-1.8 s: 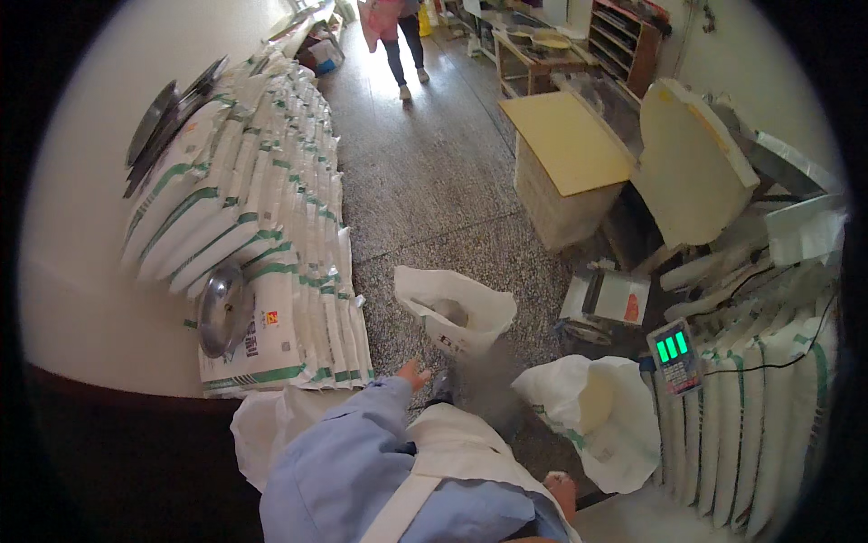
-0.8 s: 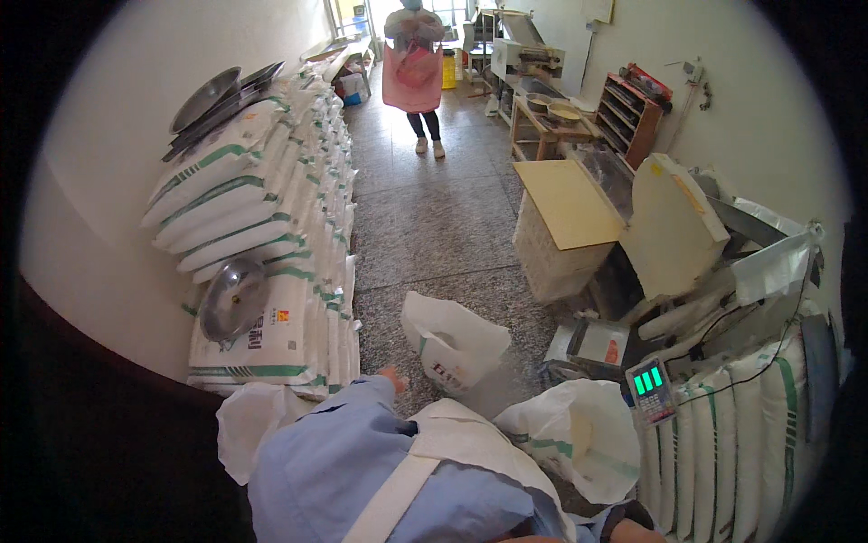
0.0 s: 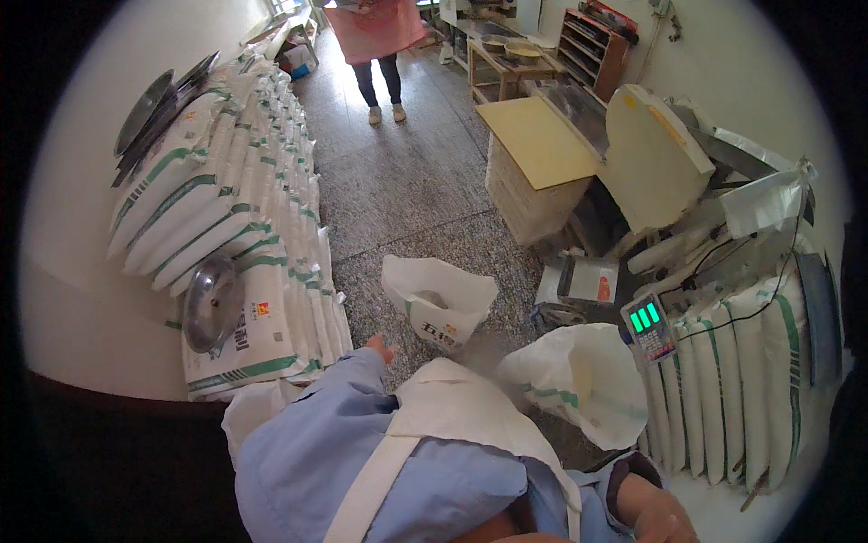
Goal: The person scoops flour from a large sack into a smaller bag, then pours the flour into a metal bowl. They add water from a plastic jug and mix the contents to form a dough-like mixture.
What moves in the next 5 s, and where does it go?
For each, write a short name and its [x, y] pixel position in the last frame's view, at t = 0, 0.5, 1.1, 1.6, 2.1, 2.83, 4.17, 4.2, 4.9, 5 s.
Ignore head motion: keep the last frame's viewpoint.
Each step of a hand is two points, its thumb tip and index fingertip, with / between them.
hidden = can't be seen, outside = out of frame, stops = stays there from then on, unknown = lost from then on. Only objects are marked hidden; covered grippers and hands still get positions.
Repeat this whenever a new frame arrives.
white flour sack with green stripes: [580, 383] [580, 383] [580, 383] [580, 383] [590, 390] [592, 374] [359, 116] [353, 109] [308, 25] [304, 22]
left hand: [396, 348]/[377, 335] [397, 347]/[381, 339] [403, 346]/[397, 335] [530, 385]/[527, 338] [561, 380]/[565, 354] [557, 372]/[559, 373] [349, 18]/[364, 35] [340, 22]/[351, 38] [293, 16]/[274, 10] [281, 18]/[270, 13]
right hand: outside outside [664, 522]/[669, 472] [630, 457]/[637, 463] [642, 431]/[635, 428] [654, 403]/[647, 397] [396, 101]/[421, 88] [385, 89]/[406, 78] [335, 2]/[341, 10] outside/[341, 4]

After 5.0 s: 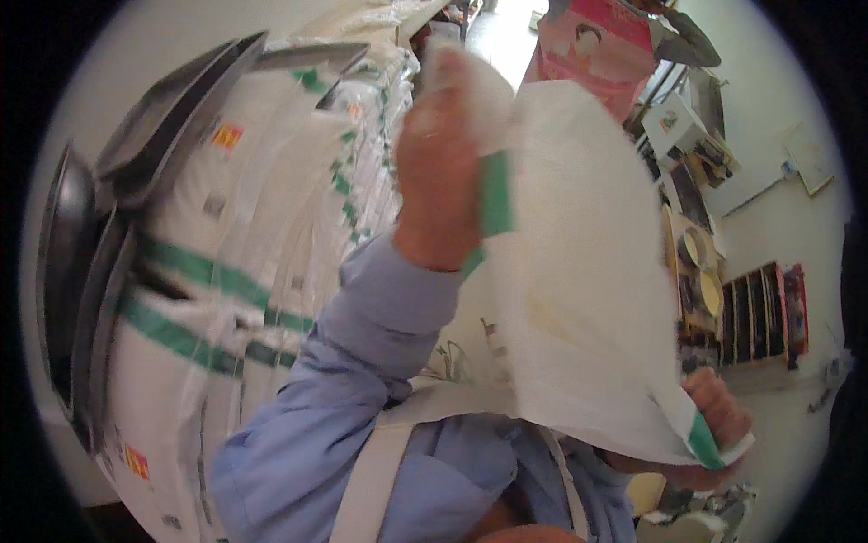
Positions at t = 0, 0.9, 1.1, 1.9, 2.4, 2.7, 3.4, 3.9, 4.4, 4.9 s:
white flour sack with green stripes: [576, 285] [506, 13] outside outside outside outside outside outside outside outside
left hand: [501, 114]/[466, 49] outside outside outside outside outside outside outside outside outside
right hand: [729, 450]/[699, 439] outside/[577, 7] outside outside outside outside outside outside outside outside

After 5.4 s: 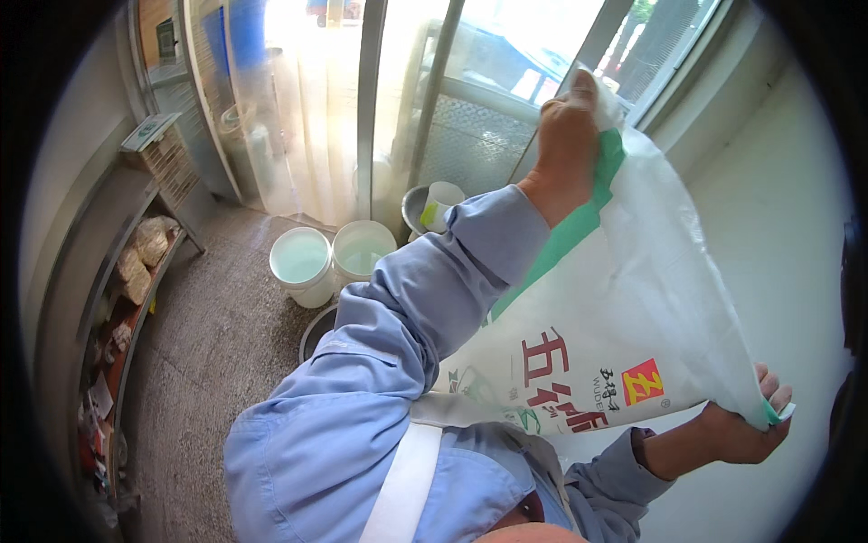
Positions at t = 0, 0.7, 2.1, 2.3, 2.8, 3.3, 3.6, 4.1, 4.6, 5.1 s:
white flour sack with green stripes: [610, 312] [563, 347] [557, 385] [560, 388] [548, 391] [550, 349] [572, 353] [522, 384] [497, 405] [487, 413]
left hand: [572, 65]/[611, 103] [610, 252]/[569, 166] [627, 372]/[655, 326] [629, 371]/[658, 330] [636, 340]/[649, 297] [640, 382]/[657, 363] [624, 422]/[641, 407] [413, 348]/[400, 351] [404, 396]/[417, 399] [387, 374]/[411, 378]
right hand: [761, 363]/[769, 384] [688, 375]/[693, 362] [646, 332]/[639, 308] [631, 331]/[627, 307] [622, 420]/[606, 368] [539, 382]/[575, 357] [552, 361]/[572, 343] [591, 328]/[590, 327] [620, 299]/[609, 298] [636, 345]/[640, 339]

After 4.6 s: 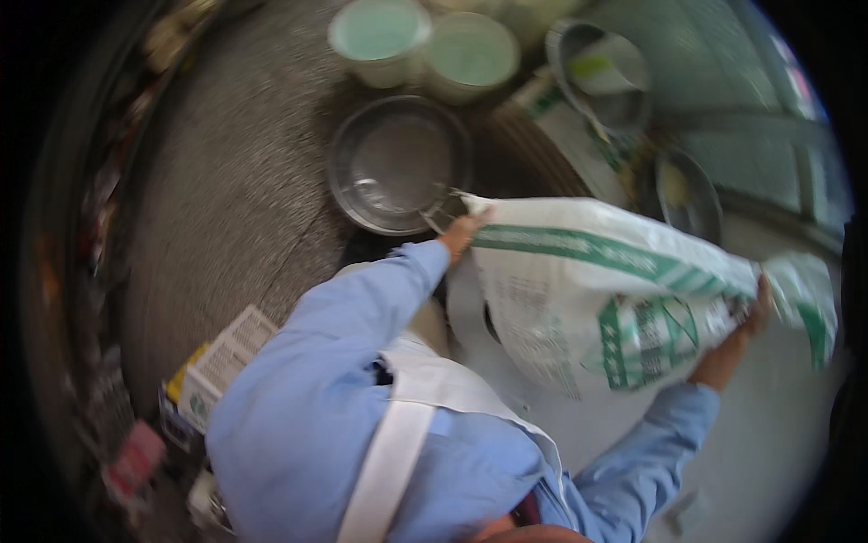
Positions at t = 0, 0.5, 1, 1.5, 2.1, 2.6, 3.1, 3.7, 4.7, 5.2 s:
white flour sack with green stripes: [597, 285] [595, 294] [566, 370] [423, 474] [366, 335] [369, 318] [426, 499] [382, 319] [399, 274] [399, 320]
left hand: [490, 209]/[498, 218] [478, 169]/[503, 188] [489, 107]/[496, 99] unknown
right hand: [760, 279]/[752, 267] [769, 354]/[766, 345] outside [622, 399]/[625, 368] [496, 279]/[476, 267] [478, 261]/[503, 264] [481, 419]/[507, 361] [435, 383]/[430, 362] [479, 412]/[460, 407] [506, 497]/[483, 478]

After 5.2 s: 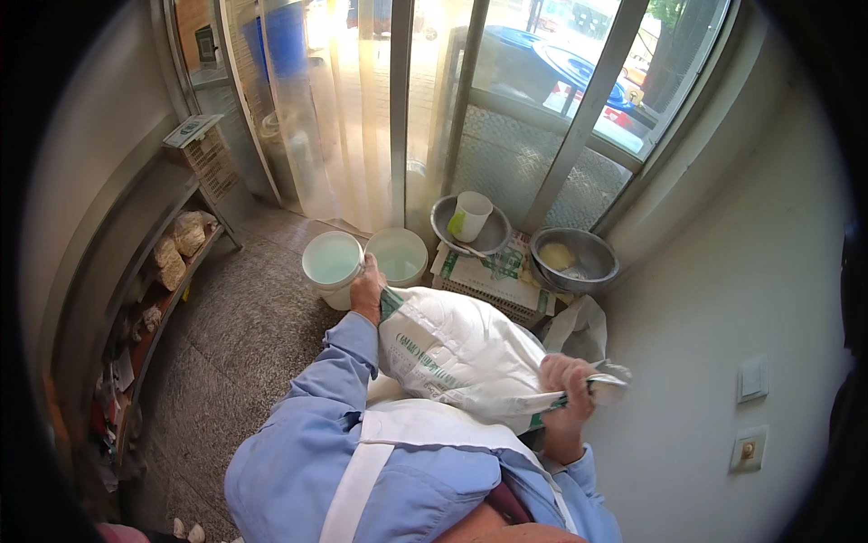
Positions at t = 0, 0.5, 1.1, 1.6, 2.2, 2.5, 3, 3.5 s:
white flour sack with green stripes: [468, 353] [519, 370] [568, 352] [597, 360] [625, 354] [634, 333] [587, 306] [559, 279]
left hand: [381, 263]/[371, 263] [362, 208]/[372, 243] [411, 202]/[417, 239] [426, 196]/[435, 239] [444, 178]/[452, 224] [447, 155]/[464, 203] [536, 163]/[536, 154] [524, 184]/[530, 180]
right hand: [580, 369]/[566, 393] [725, 405]/[687, 425] [728, 379]/[701, 398] [737, 387]/[711, 405] [749, 377]/[723, 394] [778, 370]/[750, 384] [773, 295]/[766, 293] [736, 281]/[755, 253]

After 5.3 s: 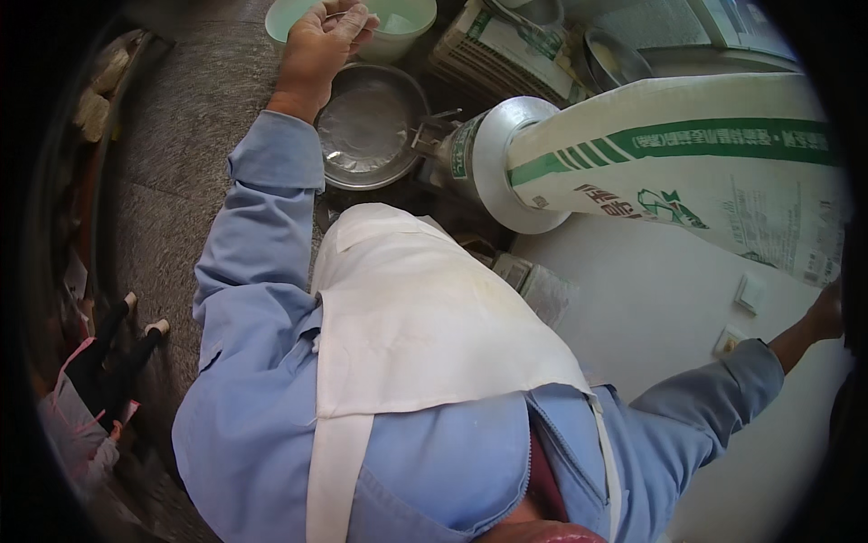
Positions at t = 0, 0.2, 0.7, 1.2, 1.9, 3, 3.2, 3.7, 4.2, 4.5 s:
white flour sack with green stripes: [692, 163] [684, 169] [661, 214] [668, 234] [706, 251] [570, 95] [395, 77] [408, 74] [397, 112] [375, 100]
left hand: [365, 10]/[362, 6] [396, 25]/[393, 22] [490, 112]/[477, 74] [524, 149]/[555, 107] [538, 173]/[551, 171] [362, 117]/[353, 93] [319, 173]/[298, 154] [320, 325]/[310, 337] [330, 318]/[324, 324] [321, 330]/[318, 340]
right hand: [835, 263]/[836, 266] [813, 246]/[815, 248] [796, 303]/[802, 294] [775, 329]/[789, 321] [789, 329]/[798, 322] [771, 76]/[767, 62] [522, 37]/[511, 30] [472, 42]/[465, 34] [443, 58]/[436, 51] [442, 34]/[438, 29]

